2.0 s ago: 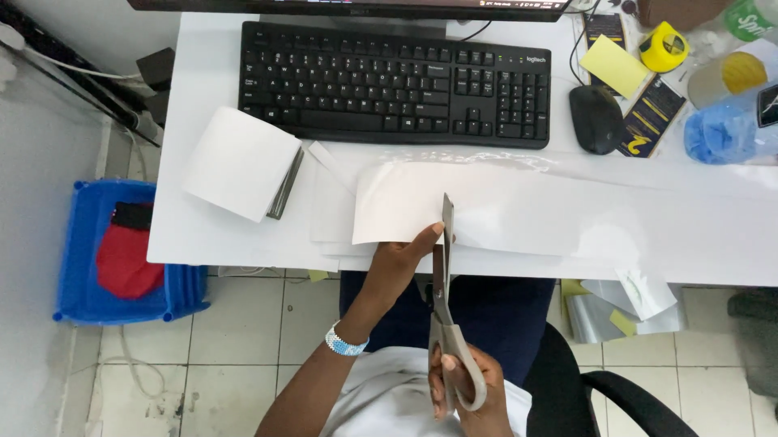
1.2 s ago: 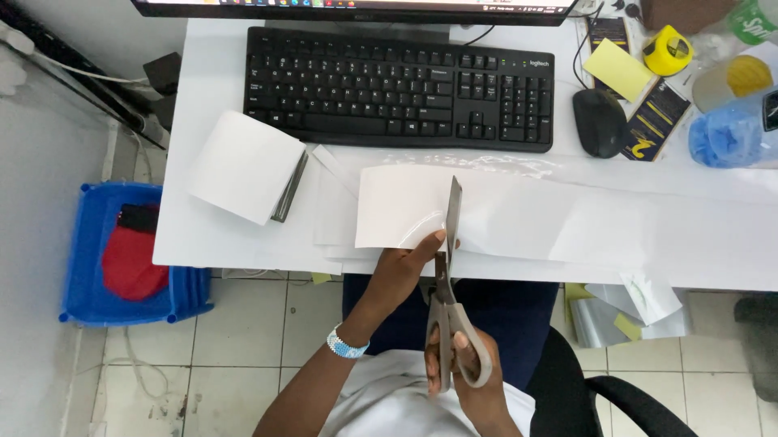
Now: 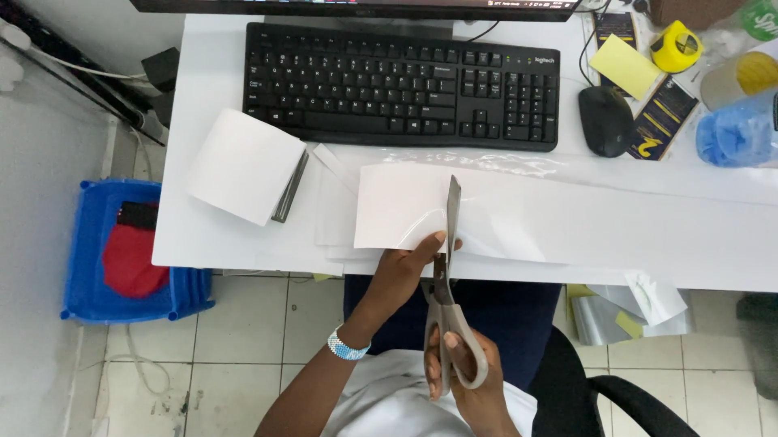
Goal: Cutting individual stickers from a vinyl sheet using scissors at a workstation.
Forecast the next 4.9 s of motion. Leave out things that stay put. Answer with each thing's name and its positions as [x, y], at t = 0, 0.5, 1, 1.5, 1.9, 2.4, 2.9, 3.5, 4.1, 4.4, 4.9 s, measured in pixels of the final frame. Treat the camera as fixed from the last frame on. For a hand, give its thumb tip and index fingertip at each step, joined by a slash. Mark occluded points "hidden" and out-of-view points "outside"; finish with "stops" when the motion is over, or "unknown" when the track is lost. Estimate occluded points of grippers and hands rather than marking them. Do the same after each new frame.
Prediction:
grey-handled scissors: [445, 296] [444, 296] [449, 286] [448, 272] [448, 272] [448, 272] [471, 274] [522, 345] [516, 347] [510, 325] [507, 305]
long white vinyl strip: [564, 222] [563, 222] [564, 222] [567, 225] [568, 224] [570, 224] [622, 226] [648, 215] [659, 218] [665, 221] [660, 217]
left hand: [442, 232]/[463, 244] [441, 233]/[462, 245] [441, 233]/[464, 245] [438, 234]/[462, 246] [440, 235]/[462, 246] [441, 236]/[461, 247] [416, 224]/[451, 225] [467, 207]/[461, 205] [458, 204]/[456, 201] [458, 206]/[454, 204] [455, 206]/[451, 205]
right hand: [441, 330]/[427, 343] [440, 332]/[427, 343] [451, 319]/[433, 335] [455, 303]/[432, 322] [449, 306]/[433, 321] [450, 306]/[435, 324] [469, 315]/[456, 324] [548, 395]/[517, 398] [534, 389]/[509, 402] [518, 359]/[497, 372] [517, 337]/[490, 352]

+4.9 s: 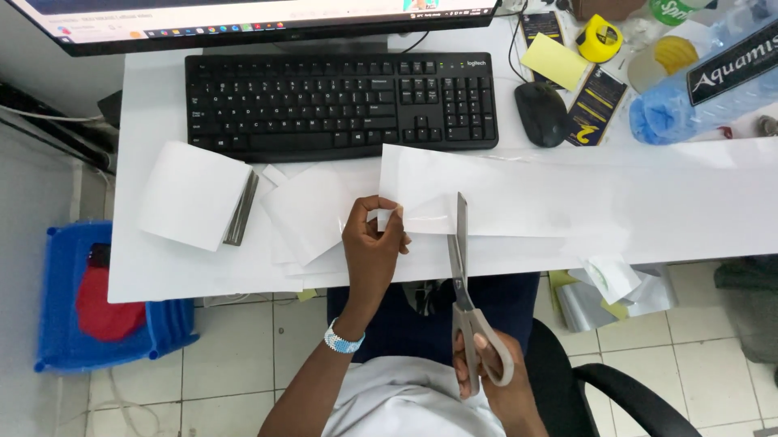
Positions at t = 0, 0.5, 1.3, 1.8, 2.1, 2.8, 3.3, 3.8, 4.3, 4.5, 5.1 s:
grey-handled scissors: [464, 301] [465, 300] [465, 301] [464, 300] [463, 301] [449, 314] [441, 328] [438, 322] [439, 310] [438, 303] [435, 305]
long white vinyl strip: [576, 199] [576, 200] [574, 200] [574, 200] [572, 200] [547, 199] [525, 215] [525, 207] [523, 204] [520, 205] [513, 207]
left hand: [399, 210]/[395, 210] [399, 211]/[396, 209] [398, 211]/[395, 210] [399, 211]/[395, 210] [399, 212]/[397, 208] [366, 223]/[344, 190] [401, 230]/[401, 228] [412, 228]/[429, 229] [415, 226]/[423, 224] [416, 229]/[420, 226] [411, 230]/[432, 238]
right hand: [474, 331]/[453, 349] [476, 330]/[455, 347] [475, 329]/[454, 347] [470, 331]/[455, 347] [464, 333]/[453, 349] [449, 355]/[445, 365] [444, 370]/[448, 383] [451, 360]/[437, 376] [451, 345]/[430, 361] [451, 338]/[429, 353] [438, 340]/[428, 357]

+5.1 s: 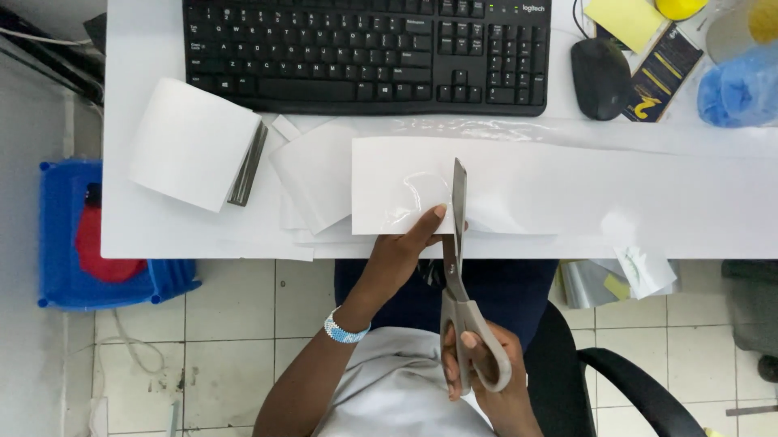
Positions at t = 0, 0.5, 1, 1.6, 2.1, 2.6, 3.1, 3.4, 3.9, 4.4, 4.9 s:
grey-handled scissors: [457, 290] [455, 292] [454, 291] [456, 265] [457, 248] [457, 248] [458, 249] [461, 251] [515, 294] [536, 336] [527, 304]
long white vinyl strip: [562, 192] [565, 192] [565, 191] [566, 193] [563, 193] [561, 193] [564, 194] [624, 197] [655, 200] [674, 188] [673, 192]
white square cut sticker: hidden hidden hidden hidden hidden hidden hidden [402, 187] [372, 170] stops
left hand: [441, 209]/[460, 216] [443, 211]/[466, 227] [438, 207]/[466, 220] [445, 214]/[451, 223] [444, 215]/[453, 205] [445, 216]/[463, 214] [446, 214]/[463, 216] [442, 212]/[445, 206] [472, 216]/[461, 183] [472, 194]/[465, 155] [467, 198]/[460, 165]
right hand: [459, 331]/[444, 343] [454, 333]/[444, 346] [457, 333]/[446, 343] [474, 303]/[444, 317] [474, 284]/[442, 302] [466, 284]/[444, 304] [467, 287]/[448, 304] [465, 293]/[453, 306] [530, 349]/[503, 357] [559, 384]/[530, 387] [545, 348]/[513, 355]

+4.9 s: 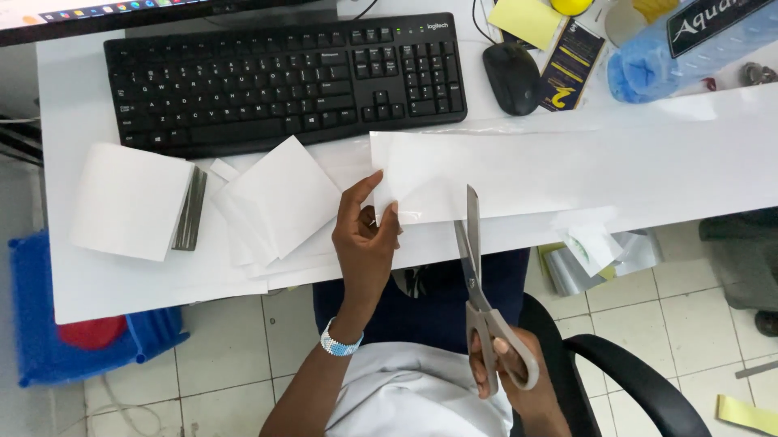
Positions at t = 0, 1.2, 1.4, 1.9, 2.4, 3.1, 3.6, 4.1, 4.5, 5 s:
grey-handled scissors: [477, 299] [470, 288] stops
right hand: [495, 337]/[474, 351] [486, 325]/[463, 338] [486, 325]/[464, 338] [483, 322]/[462, 335] [485, 319]/[462, 333] [482, 319]/[459, 332] [482, 320]/[460, 334] [484, 319]/[460, 334] [476, 321]/[461, 332] [475, 321]/[462, 335]

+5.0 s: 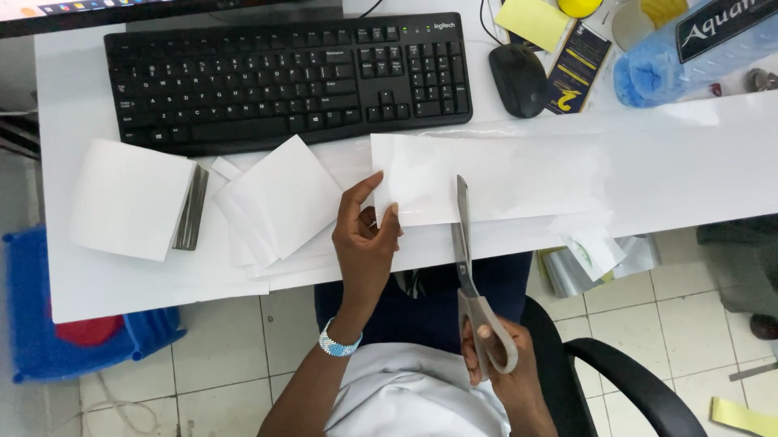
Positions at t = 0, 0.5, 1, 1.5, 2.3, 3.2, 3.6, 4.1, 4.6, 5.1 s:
grey-handled scissors: [469, 290] [453, 298] [424, 304] [420, 290] [419, 280] [419, 281] [418, 281] [416, 278] [417, 247] [417, 242]
long white vinyl strip: [571, 174] [554, 175] [538, 182] [529, 179] [528, 177] [525, 177] [526, 178] [526, 176] [532, 178] [540, 178]
left hand: [392, 208]/[381, 178] [417, 211]/[387, 172] [393, 202]/[405, 208] [392, 202]/[417, 225] [392, 202]/[395, 190] [392, 202]/[396, 193] [392, 203]/[398, 194] [391, 201]/[399, 202] [393, 203]/[393, 188] [393, 203]/[394, 193]
right hand: [478, 325]/[464, 339] [461, 342]/[454, 347] [434, 343]/[423, 355] [429, 329]/[412, 341] [422, 322]/[411, 333] [422, 323]/[415, 332] [422, 324]/[413, 332] [422, 321]/[412, 329] [427, 283]/[408, 299] [426, 279]/[409, 292]

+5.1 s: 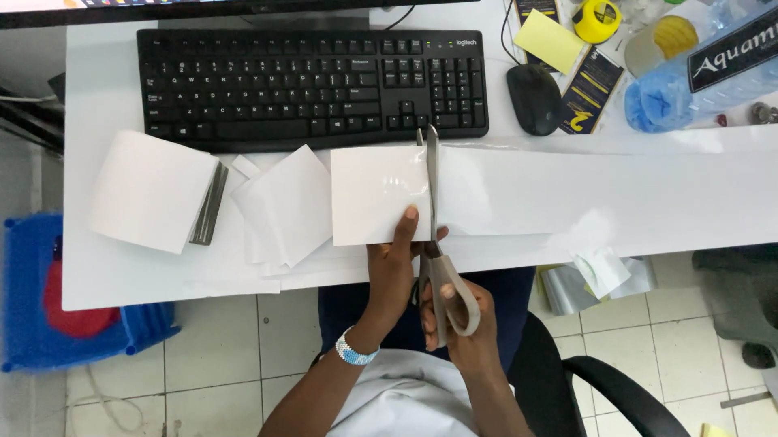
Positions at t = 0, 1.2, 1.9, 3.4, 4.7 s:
grey-handled scissors: [433, 250] [502, 337] [482, 287] stops
long white vinyl strip: [559, 194] [595, 183] [591, 185] [586, 183] [592, 188]
white square cut sticker: [381, 195] [321, 218] stops
left hand: [414, 210]/[413, 200] [423, 201]/[418, 184] [423, 204]/[419, 184] [417, 204]/[410, 177] [425, 205]/[371, 167]
right hand: [441, 287]/[423, 298] [532, 379]/[500, 391] [499, 325]/[469, 334] [480, 322]/[465, 329] [480, 327]/[476, 334]

